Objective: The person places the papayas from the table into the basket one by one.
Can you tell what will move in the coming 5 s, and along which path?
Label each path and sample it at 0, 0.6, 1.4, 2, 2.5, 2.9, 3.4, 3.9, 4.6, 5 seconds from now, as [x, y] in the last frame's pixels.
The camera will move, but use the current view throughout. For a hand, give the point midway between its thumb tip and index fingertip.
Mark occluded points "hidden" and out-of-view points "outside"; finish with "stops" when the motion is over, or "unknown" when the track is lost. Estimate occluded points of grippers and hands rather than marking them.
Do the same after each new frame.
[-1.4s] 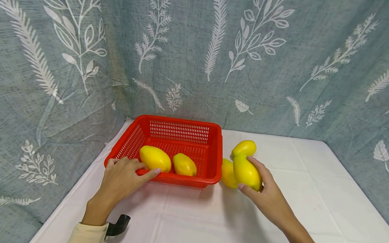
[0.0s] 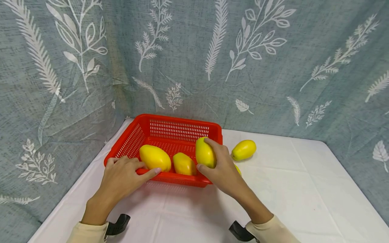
yellow papaya: [206, 153] [199, 151] [196, 156] [192, 164] [193, 164] [196, 163] [199, 165] stops
right hand: [193, 151] [186, 150] [182, 159] [179, 163] [180, 162] [178, 160] [187, 158] [209, 159] [236, 173] [236, 173]

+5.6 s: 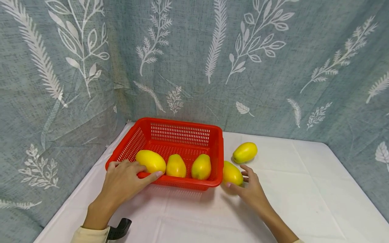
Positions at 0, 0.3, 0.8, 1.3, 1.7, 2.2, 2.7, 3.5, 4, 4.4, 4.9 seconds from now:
yellow papaya: [232, 174] [231, 173] [230, 173] [238, 171] [243, 161] [226, 154] [203, 148] [188, 146] [183, 146] [181, 150] [181, 151]
right hand: [225, 172] [222, 171] [221, 171] [228, 167] [234, 155] [218, 148] [196, 143] [180, 142] [175, 143] [171, 149] [172, 149]

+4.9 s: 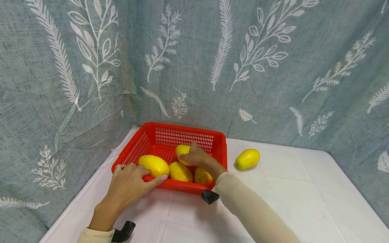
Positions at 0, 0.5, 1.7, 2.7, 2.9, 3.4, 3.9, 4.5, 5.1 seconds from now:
right hand: [177, 153] [181, 155] [185, 152] [224, 156] [238, 159] [255, 164] [250, 160] [243, 155] [236, 155]

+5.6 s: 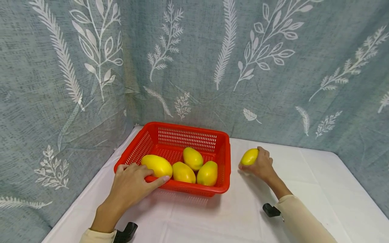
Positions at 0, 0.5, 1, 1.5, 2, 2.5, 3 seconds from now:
yellow papaya: [251, 158] [254, 154] [245, 151] [230, 148] [220, 146] [211, 149] [209, 151]
right hand: [240, 156] [244, 151] [234, 146] [220, 144] [208, 143] [200, 146] [198, 147]

